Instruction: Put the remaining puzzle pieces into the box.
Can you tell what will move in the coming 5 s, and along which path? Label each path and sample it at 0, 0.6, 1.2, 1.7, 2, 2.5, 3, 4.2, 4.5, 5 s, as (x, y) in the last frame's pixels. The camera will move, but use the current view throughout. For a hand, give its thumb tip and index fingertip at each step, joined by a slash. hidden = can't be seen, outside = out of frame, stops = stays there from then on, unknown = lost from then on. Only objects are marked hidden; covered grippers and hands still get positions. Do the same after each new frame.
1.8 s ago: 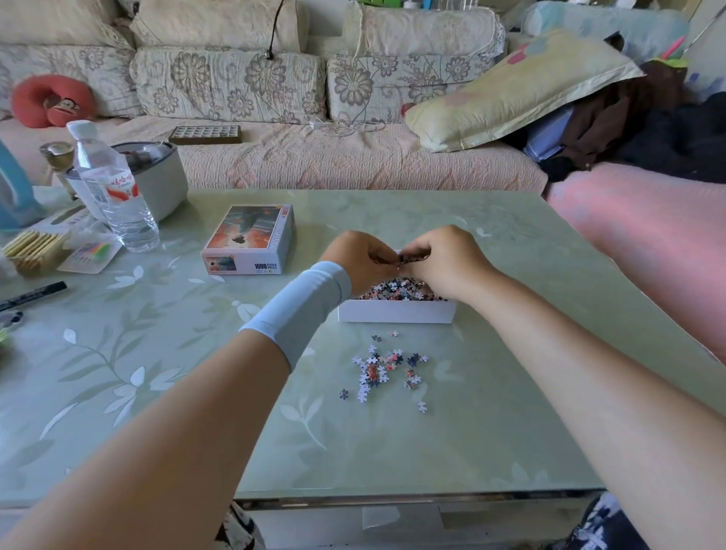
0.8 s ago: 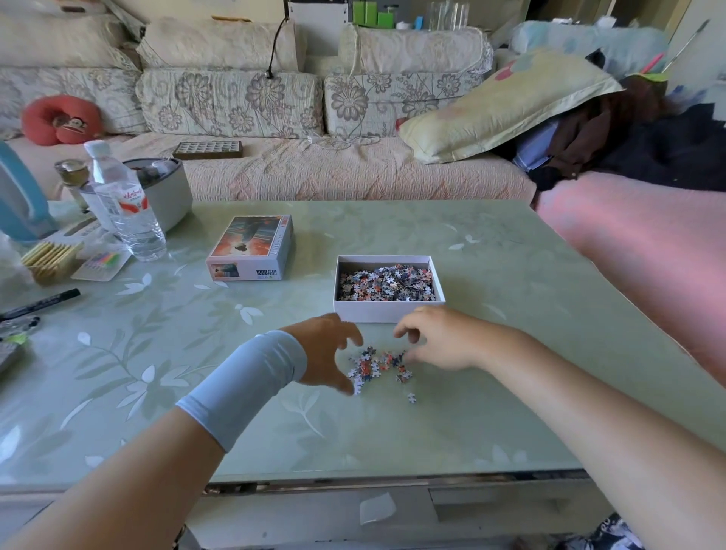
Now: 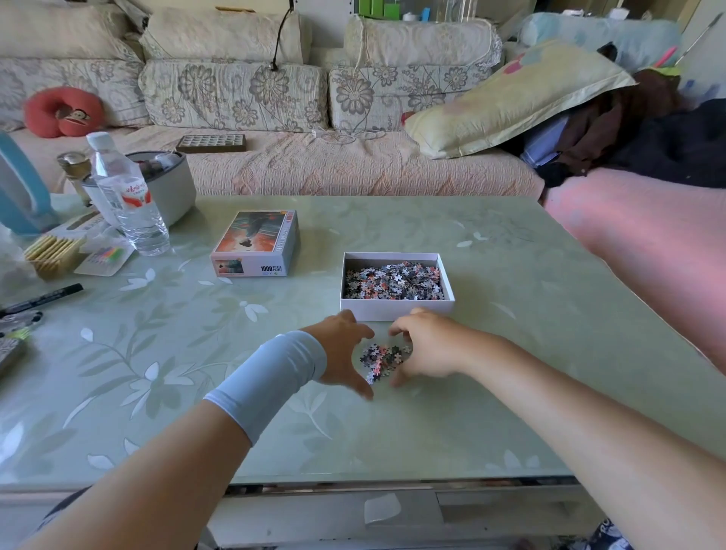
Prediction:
loose jigsaw puzzle pieces: (382, 361) (382, 352) (394, 279) (389, 357) (386, 367) (380, 363) (377, 358) (383, 359) stops
left hand: (374, 394)/(375, 335) (372, 346)/(380, 343) (381, 287)/(390, 274) (384, 367)/(389, 353) (363, 374)/(372, 349) (374, 368)/(373, 336) (377, 370)/(377, 349) (375, 341)/(384, 326) (368, 358)/(374, 349) (369, 364)/(374, 355)
right hand: (387, 384)/(388, 333) (389, 351)/(388, 351) (405, 278)/(395, 267) (405, 364)/(392, 351) (417, 377)/(411, 349) (385, 376)/(386, 333) (380, 364)/(381, 358) (391, 371)/(384, 342) (388, 366)/(384, 355) (394, 338)/(397, 336)

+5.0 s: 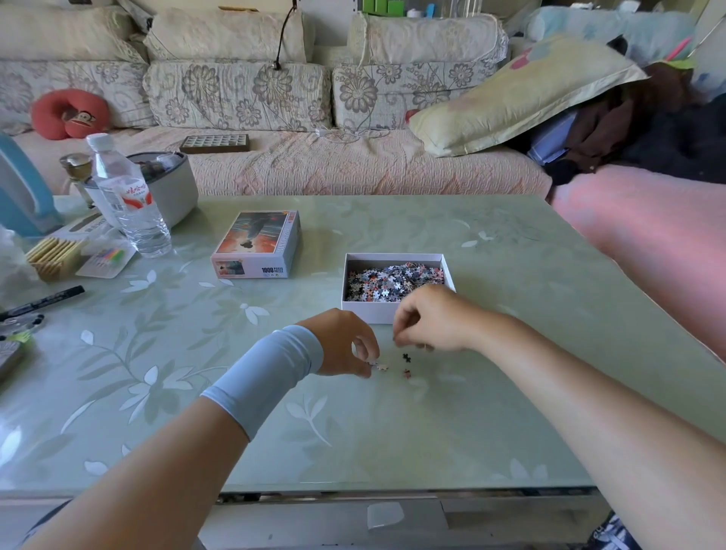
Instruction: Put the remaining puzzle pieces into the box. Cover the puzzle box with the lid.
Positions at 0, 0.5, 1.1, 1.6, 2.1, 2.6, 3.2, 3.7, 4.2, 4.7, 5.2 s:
loose jigsaw puzzle pieces: (388, 365) (400, 362) (406, 367) (411, 275) hidden hidden hidden hidden hidden hidden hidden
white puzzle box base: (396, 285) (396, 285) (396, 285) (396, 285) (392, 290) (365, 313) stops
illustrated puzzle box lid: (258, 243) (258, 243) (258, 243) (258, 243) (258, 243) (258, 243) (249, 236) (332, 239) (359, 250) (366, 254) (370, 283)
left hand: (371, 368)/(376, 359) (377, 350)/(380, 353) (383, 364)/(386, 365) (391, 282)/(389, 281) (379, 302)/(359, 263) (289, 262)/(277, 243) (230, 238)/(221, 227) (296, 232)/(299, 222) (328, 249)/(329, 241) (323, 249)/(308, 232) (330, 270)/(322, 266)
right hand: (396, 342)/(399, 340) (404, 374)/(392, 358) (406, 375)/(393, 362) (412, 277)/(409, 266) (402, 300)/(419, 269) (316, 273)/(337, 237) (260, 270)/(279, 233) (356, 263)/(359, 215) (355, 281)/(386, 234) (387, 291)/(384, 246) (393, 310)/(395, 262)

